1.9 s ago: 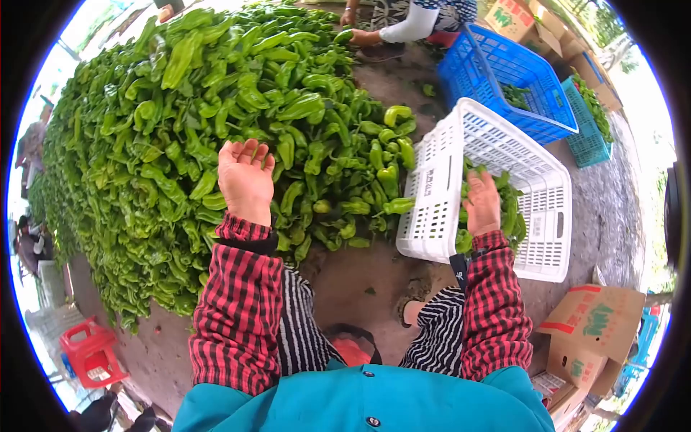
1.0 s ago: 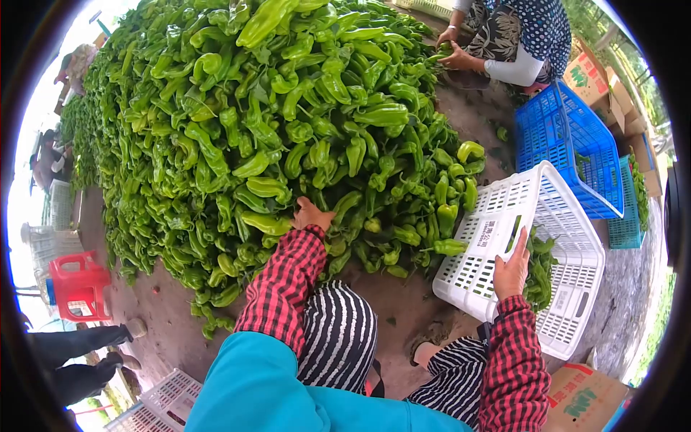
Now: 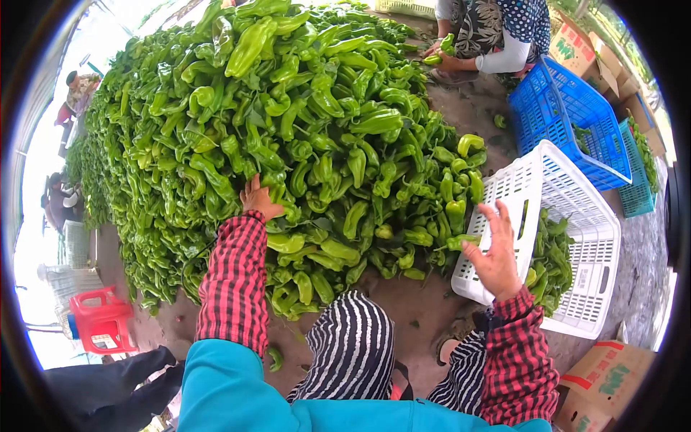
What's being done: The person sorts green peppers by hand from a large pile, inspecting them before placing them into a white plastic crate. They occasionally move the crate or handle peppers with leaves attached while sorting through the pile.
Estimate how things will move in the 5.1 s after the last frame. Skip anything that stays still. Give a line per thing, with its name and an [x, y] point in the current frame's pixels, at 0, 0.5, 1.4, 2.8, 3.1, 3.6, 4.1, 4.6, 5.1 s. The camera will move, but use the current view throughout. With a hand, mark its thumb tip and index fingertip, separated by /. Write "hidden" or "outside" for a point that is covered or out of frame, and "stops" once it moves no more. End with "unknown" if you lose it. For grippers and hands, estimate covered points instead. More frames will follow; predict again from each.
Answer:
pair of long green peppers: hidden [314, 212] [480, 208] hidden hidden hidden hidden hidden hidden
large glossy green pepper: hidden hidden hidden hidden [467, 220] [491, 236] [524, 259] [508, 235] [537, 239]
slender dark green pepper: hidden hidden hidden hidden hidden [465, 274] [483, 291] [475, 266] [512, 241]
left hand: [280, 209]/[268, 189] [295, 212]/[308, 182] [346, 185]/[345, 181] [499, 204]/[496, 177] [465, 192]/[466, 185] [488, 208]/[497, 215] [511, 256]/[514, 228] [497, 217]/[495, 196] [488, 193]/[501, 199]
right hand: [469, 244]/[486, 207] [438, 251]/[441, 226] [510, 247]/[485, 219] [491, 253]/[504, 235] [501, 266]/[517, 241] [490, 288]/[521, 250] [549, 257]/[520, 256] [500, 261]/[510, 231] [530, 260]/[524, 236]

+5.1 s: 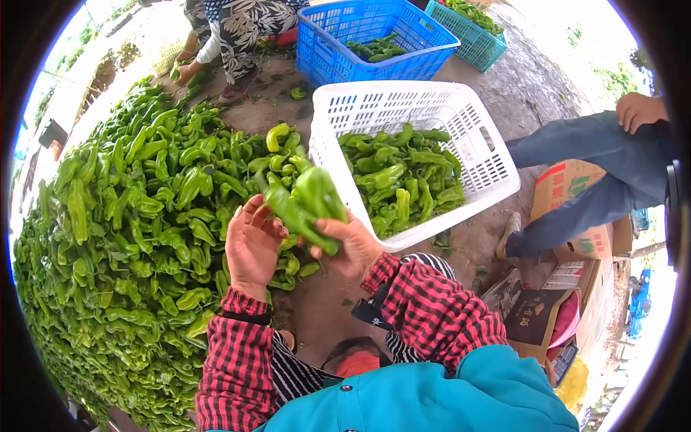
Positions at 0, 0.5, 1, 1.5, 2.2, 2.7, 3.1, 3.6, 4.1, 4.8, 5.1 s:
stubby wrinkled green pepper: hidden hidden hidden hidden hidden [208, 269] [195, 267] [236, 263] [286, 258] hidden hidden
curved green pepper: hidden hidden hidden hidden [185, 273] [228, 263] [224, 247] [301, 221] hidden hidden hidden
left hand: [240, 208]/[262, 197] [241, 209]/[246, 202] [176, 280]/[177, 280] [184, 260]/[169, 262] [202, 279]/[186, 278] [214, 273]/[202, 269] [178, 256]/[207, 244] [217, 253]/[247, 241] [248, 233]/[274, 221] [234, 291]/[241, 290] [255, 324]/[255, 323]
right hand: [319, 223]/[313, 202] [330, 214]/[351, 176] [358, 208]/[361, 184] [358, 208]/[360, 185] [349, 211]/[355, 187] [312, 251]/[310, 220] [283, 231]/[275, 234] [295, 193]/[290, 197] [272, 254]/[265, 247] [384, 166]/[387, 168] [347, 211]/[356, 193]

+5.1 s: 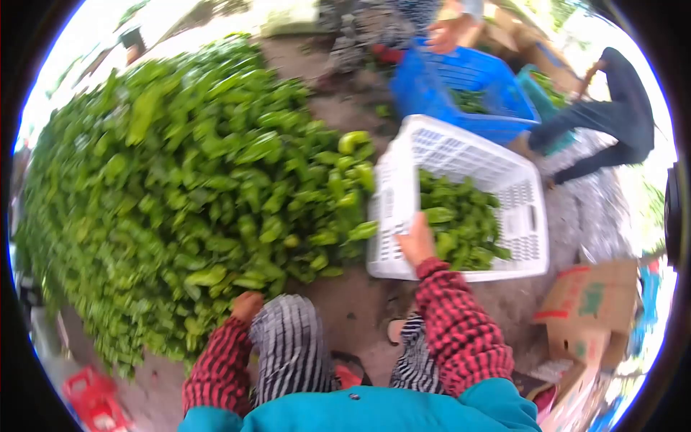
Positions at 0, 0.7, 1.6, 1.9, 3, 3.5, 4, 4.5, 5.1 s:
long straight green pepper: hidden hidden hidden hidden [419, 207] [438, 203] [443, 201] [426, 193] [429, 195]
handful of green peppers: hidden hidden [214, 230] [217, 203] [307, 211] [351, 227] [345, 222] [353, 248] [333, 227]
small green pepper: hidden hidden hidden hidden [324, 189] [365, 209] [353, 200] [348, 202] [341, 205]
left hand: [261, 298]/[261, 298] [192, 227]/[172, 228] [225, 246]/[199, 229] [230, 218]/[218, 195] [281, 219]/[323, 175] [341, 236]/[364, 198] [329, 216]/[349, 193] [336, 261]/[367, 231] [323, 226]/[347, 203]
right hand: [399, 232]/[413, 219] [406, 235]/[415, 220] [407, 233]/[416, 219] [403, 235]/[417, 219] [410, 201]/[397, 190] [426, 199]/[423, 189] [412, 204]/[418, 181] [412, 191]/[408, 186] [393, 207]/[396, 189]

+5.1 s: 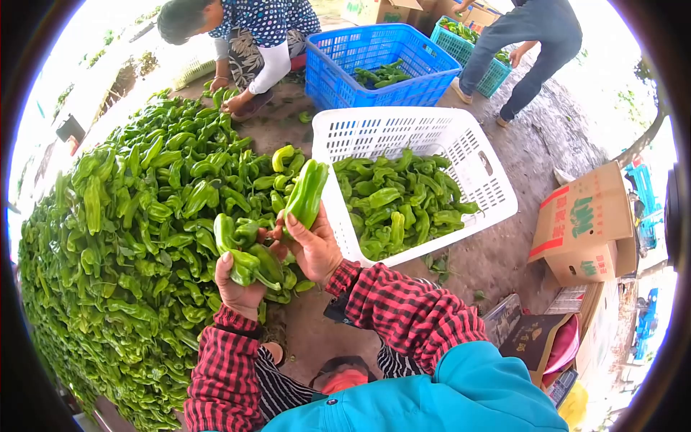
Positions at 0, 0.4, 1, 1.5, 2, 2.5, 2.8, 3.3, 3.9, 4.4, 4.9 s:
long straight green pepper: [306, 195] [295, 197] [385, 170] [389, 164] [389, 164] hidden hidden hidden hidden hidden hidden
handful of green peppers: [246, 253] [234, 251] [215, 253] [272, 260] [257, 257] [253, 259] [249, 263] [259, 257] [309, 264] [288, 270] [302, 260]
small green pepper: [246, 231] [236, 230] [214, 229] [287, 254] [311, 216] [302, 242] [308, 247] [304, 247] hidden hidden hidden
left hand: [233, 256]/[255, 226] [218, 253]/[236, 226] [196, 259]/[217, 223] [274, 280]/[278, 233] [264, 253]/[258, 229] [236, 238]/[264, 235] [237, 238]/[266, 237] [249, 238]/[278, 245] [229, 237]/[234, 236] [241, 235]/[249, 246] [242, 241]/[246, 250]
right hand: [290, 217]/[292, 197] [292, 207]/[289, 208] [391, 166]/[375, 169] [284, 215]/[269, 235] [309, 198]/[307, 200] [307, 196]/[277, 221] [305, 195]/[273, 222] [286, 216]/[277, 210] [312, 226]/[291, 191] [281, 226]/[264, 227] [301, 212]/[281, 213]

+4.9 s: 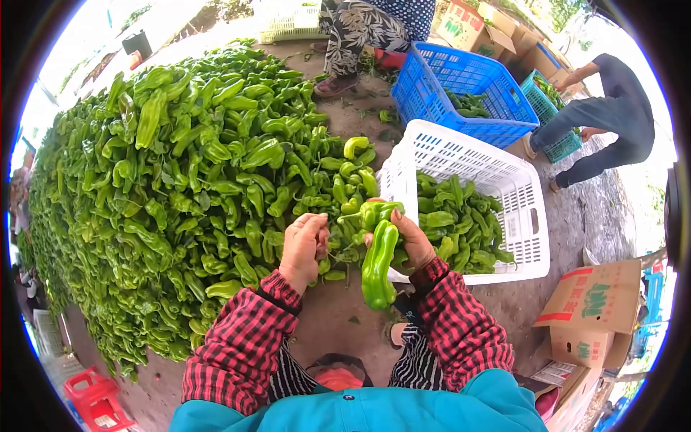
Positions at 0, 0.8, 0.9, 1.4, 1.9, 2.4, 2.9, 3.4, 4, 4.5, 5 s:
large wide green pepper: hidden hidden hidden hidden hidden [297, 162] [288, 184] [273, 198] [273, 217] [278, 225] [327, 237]
tapered green pepper: hidden hidden hidden hidden hidden hidden [280, 168] [295, 163] [287, 174] [307, 183] [355, 201]
leafy pepper sprig: hidden hidden hidden hidden hidden hidden hidden [327, 179] [342, 208] [351, 206] hidden
left hand: [320, 214]/[321, 224] [366, 325]/[359, 314] [358, 320]/[348, 310] [330, 224]/[328, 212] [272, 166]/[268, 149] [300, 174]/[280, 159] [294, 192]/[279, 178] [251, 180]/[279, 169] [239, 209]/[274, 185] [247, 208]/[289, 191] [310, 210]/[335, 208]
right hand: [398, 209]/[372, 202] [417, 216]/[439, 202] [397, 226]/[419, 205] [403, 231]/[420, 208] [403, 232]/[420, 207] [403, 233]/[419, 208] [402, 232]/[420, 208] [401, 234]/[421, 206] [368, 208]/[347, 214] [379, 204]/[388, 198] [352, 201]/[345, 203]

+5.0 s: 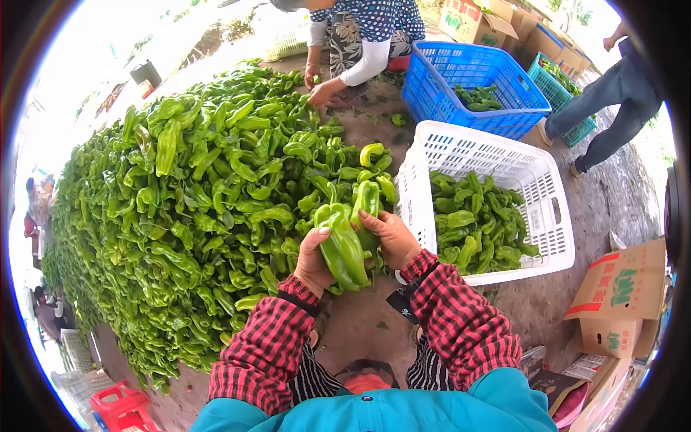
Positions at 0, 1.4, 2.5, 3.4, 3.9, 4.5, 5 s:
large wide green pepper: [341, 247] [359, 227] hidden hidden hidden hidden hidden
tapered green pepper: [367, 211] [390, 241] hidden hidden hidden hidden hidden
left hand: [322, 224]/[347, 219] [342, 218]/[353, 213] [335, 225]/[339, 219] [368, 243]/[372, 238] [379, 234]/[383, 230] [357, 231]/[361, 227] [360, 230]/[365, 226]
right hand: [364, 211]/[359, 213] [385, 251]/[372, 233] [517, 200]/[506, 203] [400, 248]/[411, 228] [476, 217]/[472, 220] [465, 254]/[470, 239] [469, 203]/[465, 185]

